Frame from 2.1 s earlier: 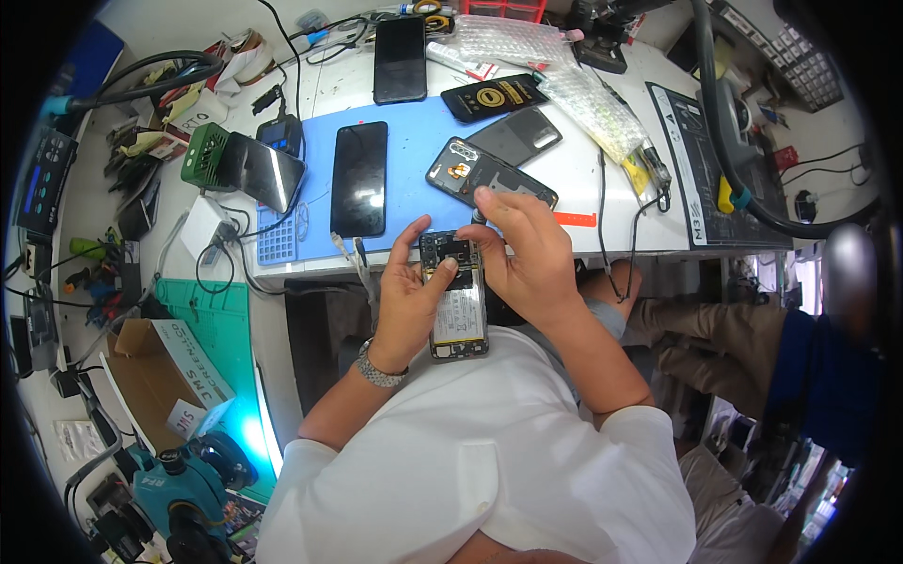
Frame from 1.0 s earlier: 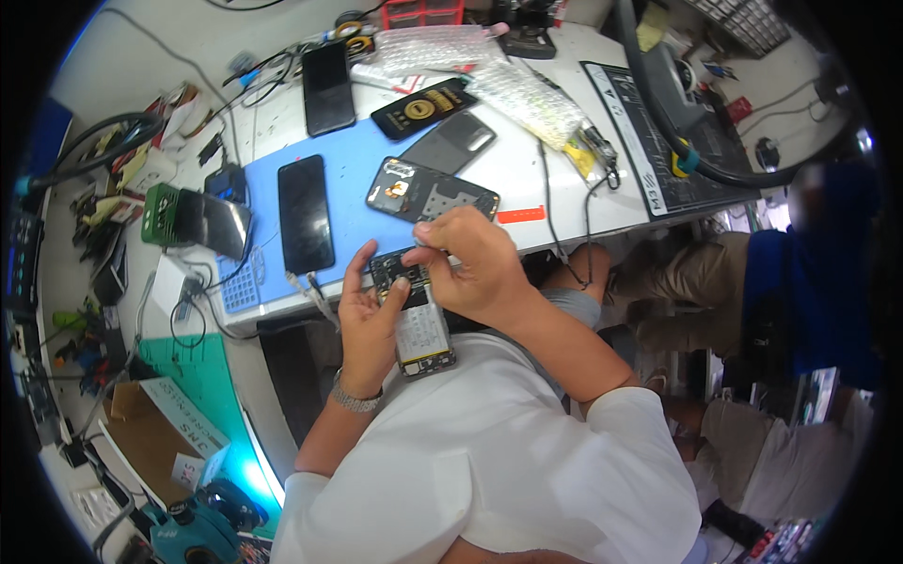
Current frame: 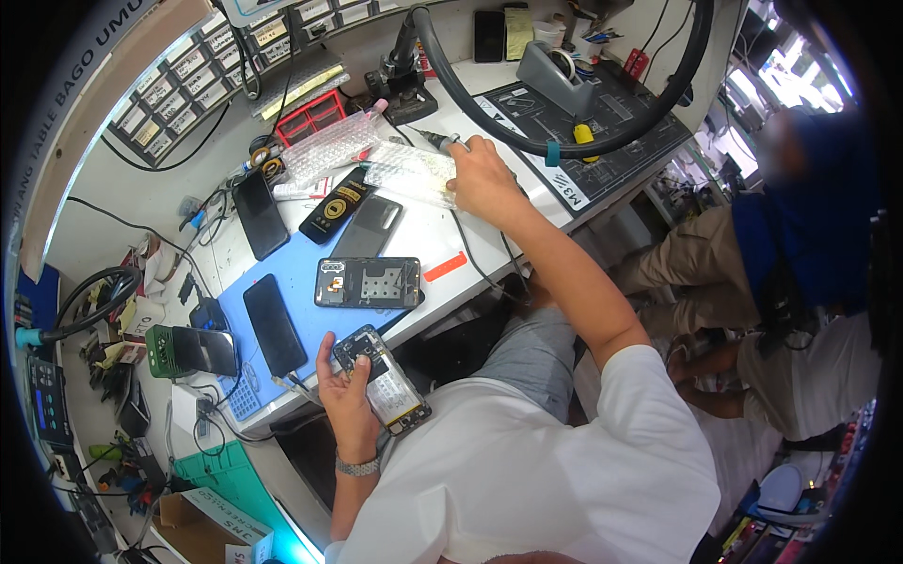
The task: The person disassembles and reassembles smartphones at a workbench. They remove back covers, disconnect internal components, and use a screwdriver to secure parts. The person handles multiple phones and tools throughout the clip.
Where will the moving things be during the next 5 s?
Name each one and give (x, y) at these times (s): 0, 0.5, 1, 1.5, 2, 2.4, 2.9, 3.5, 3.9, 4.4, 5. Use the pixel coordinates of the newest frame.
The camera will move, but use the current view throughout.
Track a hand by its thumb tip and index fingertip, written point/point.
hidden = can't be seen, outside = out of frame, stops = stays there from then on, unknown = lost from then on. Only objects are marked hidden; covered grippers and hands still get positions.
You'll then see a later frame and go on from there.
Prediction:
small gray screwdriver: (454, 144) hidden hidden hidden (447, 147) (463, 121) (485, 158) (497, 168) (488, 154) (464, 160) (412, 247)
clear bubble wrap sleeve: (416, 173) (458, 141) (507, 115) stops
gray corded rotary tool: (443, 142) (455, 147) (466, 153) (511, 145) (506, 145) (502, 146) stops
yellow scraper tool: (461, 194) (461, 194) (461, 194) (461, 194) (461, 194) (461, 194) (461, 194) (461, 194) (470, 168) (476, 169) (484, 169)
right hand: (455, 182)/(450, 153) (496, 149)/(491, 134) (488, 178)/(507, 160) (534, 145)/(537, 138) (472, 166)/(464, 158) (482, 147)/(479, 143) (509, 182)/(501, 180) (500, 193)/(501, 183) (493, 180)/(485, 169) (480, 184)/(469, 179) (409, 283)/(412, 267)

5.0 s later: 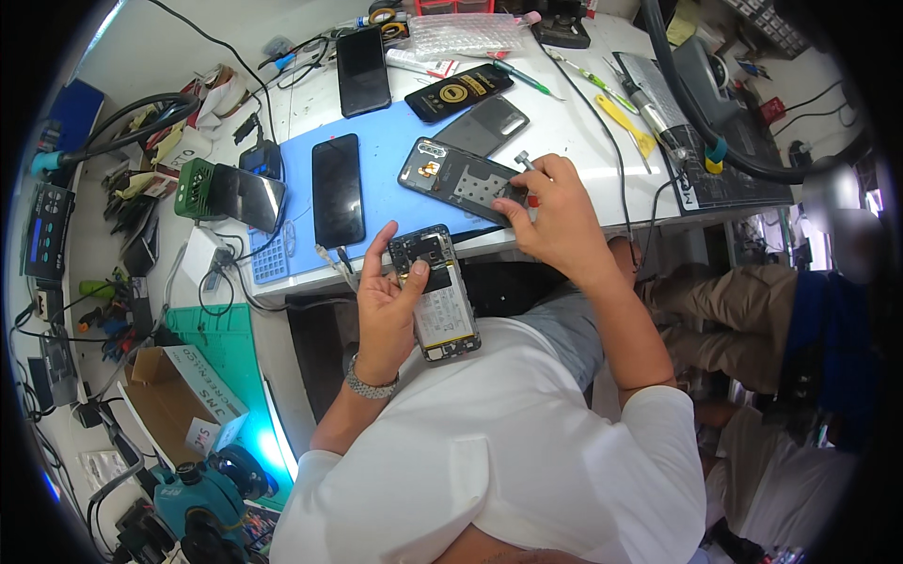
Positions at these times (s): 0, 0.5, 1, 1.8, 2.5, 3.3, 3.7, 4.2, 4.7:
opened phone with exposed battery: (436, 293) (435, 295) (427, 287) (418, 234) (409, 197) stops
small gray screwdriver: (529, 165) (520, 160) (578, 139) (578, 146) (587, 150) (490, 189) (485, 156) (477, 150) (471, 156)
black phone back frame: (463, 180) (463, 180) (463, 180) (498, 162) (505, 181) (483, 221) (485, 233) (487, 239) (488, 245)
left hand: (428, 270)/(398, 225) (432, 284)/(391, 233) (421, 276)/(392, 241) (421, 207)/(390, 172) (424, 184)/(389, 148) (451, 231)/(442, 173) (462, 230)/(452, 175) stops
right hand: (511, 199)/(520, 186) (508, 185)/(515, 181) (559, 154)/(562, 150) (564, 161)/(570, 169) (574, 168)/(577, 172) (495, 228)/(473, 226) (472, 212)/(473, 198) (468, 200)/(457, 189) (478, 212)/(463, 210)

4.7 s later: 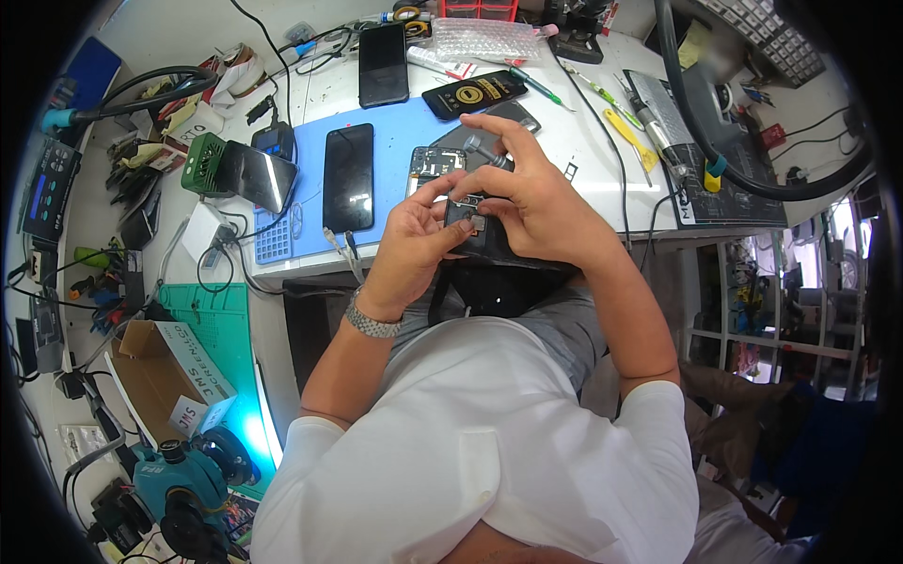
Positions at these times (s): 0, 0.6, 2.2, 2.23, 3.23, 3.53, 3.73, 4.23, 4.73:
small gray screwdriver: (487, 152) (493, 147) (485, 154) (485, 155) (476, 157) (476, 156) (476, 157) (478, 160) (472, 163)
black phone back frame: (498, 237) (496, 230) (491, 237) (491, 238) (513, 262) stops
left hand: (473, 223)/(466, 173) (474, 221)/(458, 198) (478, 228)/(448, 159) (480, 228)/(448, 159) (481, 242)/(453, 168) (478, 240)/(449, 167) (476, 241)/(448, 166) (475, 233)/(439, 161) (481, 246)/(447, 165)
right hand: (489, 207)/(476, 202) (476, 195)/(481, 199) (490, 215)/(483, 207) (490, 215)/(484, 208) (490, 224)/(492, 215) (489, 215)/(477, 212) (488, 218)/(480, 216) (482, 220)/(488, 215) (483, 220)/(472, 186)

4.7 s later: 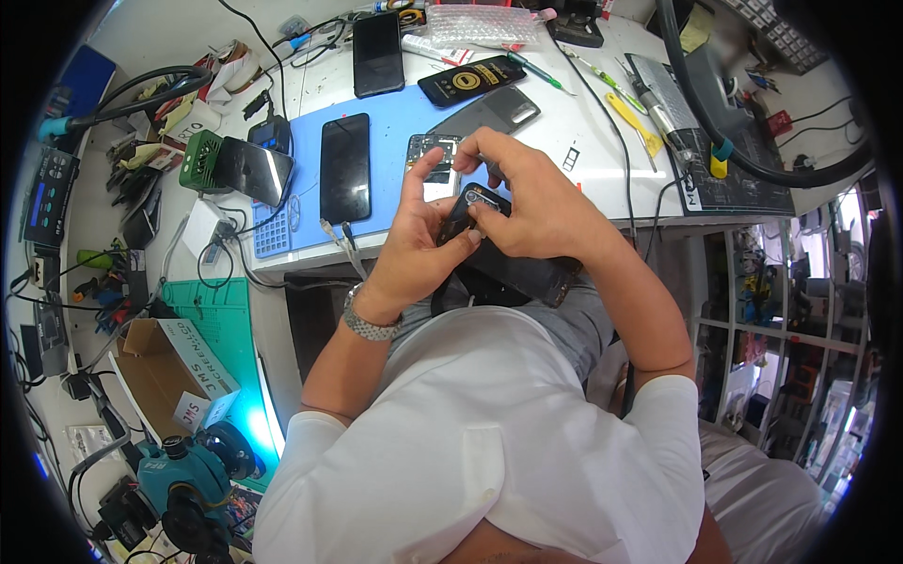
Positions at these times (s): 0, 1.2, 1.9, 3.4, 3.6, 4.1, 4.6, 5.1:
small gray screwdriver: (468, 149) (472, 141) (462, 141) (490, 162) (498, 161) (495, 161) (494, 157) (502, 152)
black phone back frame: (508, 252) (467, 272) (463, 274) (471, 268) (481, 259) (477, 262) (475, 260) (467, 254)
left hand: (479, 234)/(443, 152) (476, 216)/(432, 159) (472, 219)/(430, 162) (477, 229)/(436, 160) (457, 231)/(440, 182) (452, 218)/(456, 195) (452, 215)/(446, 204) (462, 221)/(452, 208)
right hand: (481, 207)/(469, 172) (452, 200)/(477, 191) (462, 203)/(459, 195) (481, 207)/(483, 204) (488, 200)/(491, 199) (485, 196)/(491, 201) (482, 194)/(487, 200) (482, 192)/(488, 193)

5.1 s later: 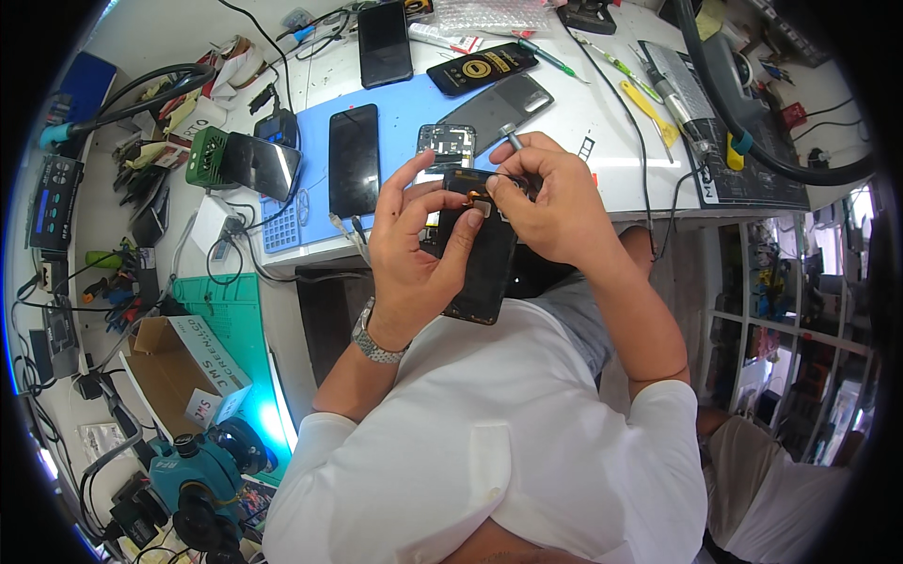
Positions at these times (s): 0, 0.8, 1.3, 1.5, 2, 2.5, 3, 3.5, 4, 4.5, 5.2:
small gray screwdriver: (515, 142) (518, 144) (520, 145) (519, 148) (511, 153) (509, 155) (493, 160) (497, 157) (496, 158) (488, 166) (493, 169)
black phone back frame: (480, 248) (474, 245) (469, 243) (468, 243) (467, 250) (465, 252) (466, 259) (469, 262) (469, 260) (468, 270) (459, 258)
left hand: (475, 214)/(464, 201) (455, 212)/(456, 201) (446, 208)/(448, 203) (443, 206)/(439, 202) (447, 204)/(434, 200) (450, 207)/(444, 202) (455, 216)/(447, 215) (463, 224)/(445, 208) (459, 215)/(434, 187) (460, 221)/(435, 193) (444, 209)/(422, 188)
right hand: (495, 184)/(501, 184) (490, 190)/(496, 189) (488, 195)/(494, 190) (485, 201)/(495, 193) (481, 197)/(487, 195) (481, 199)/(489, 194) (468, 208)/(478, 200) (473, 209)/(486, 199) (474, 208)/(484, 203) (472, 216)/(477, 215) (477, 213)/(481, 202)

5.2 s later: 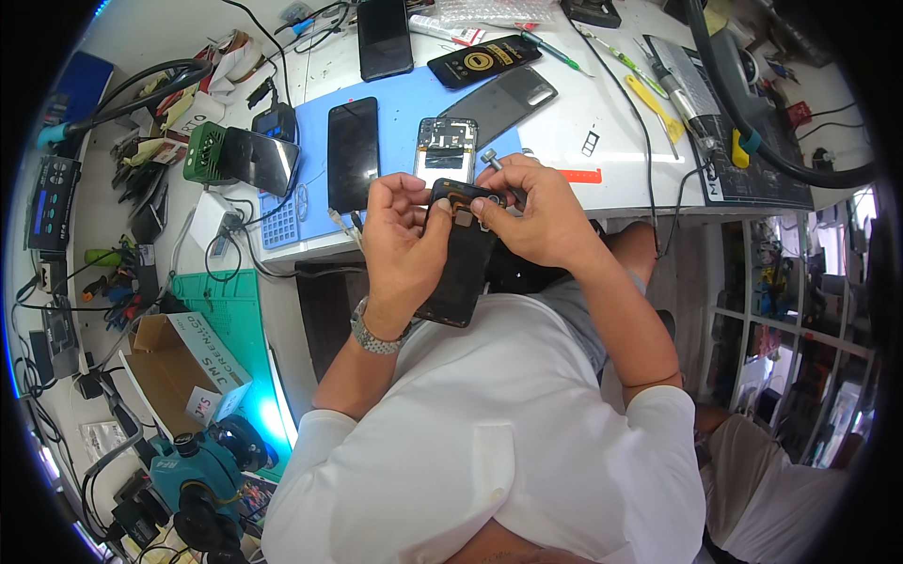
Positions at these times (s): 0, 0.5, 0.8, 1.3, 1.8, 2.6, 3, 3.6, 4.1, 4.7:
small gray screwdriver: (495, 164) (493, 162) (490, 169) (493, 168) (490, 178) (584, 116) (580, 115) (567, 134) stops
black phone back frame: (460, 254) (470, 258) (468, 262) (464, 261) (467, 273) (451, 248) (386, 225) (382, 203) (504, 138) (621, 123)
left hand: (445, 204)/(423, 182) (453, 212)/(434, 186) (463, 215)/(436, 187) (455, 207)/(424, 186) (456, 221)/(440, 193) (427, 197)/(411, 175) (349, 175)/(328, 160) (342, 152)/(323, 139) (437, 136)/(390, 104) (470, 190)/(403, 136)
right hand: (478, 208)/(482, 197) (483, 205)/(493, 203) (479, 211)/(486, 204) (479, 213)/(484, 208) (473, 220)/(476, 213) (582, 154)/(577, 124) (582, 144)/(573, 124) (518, 169)/(514, 151) (521, 181)/(532, 140) (613, 143)/(637, 128)

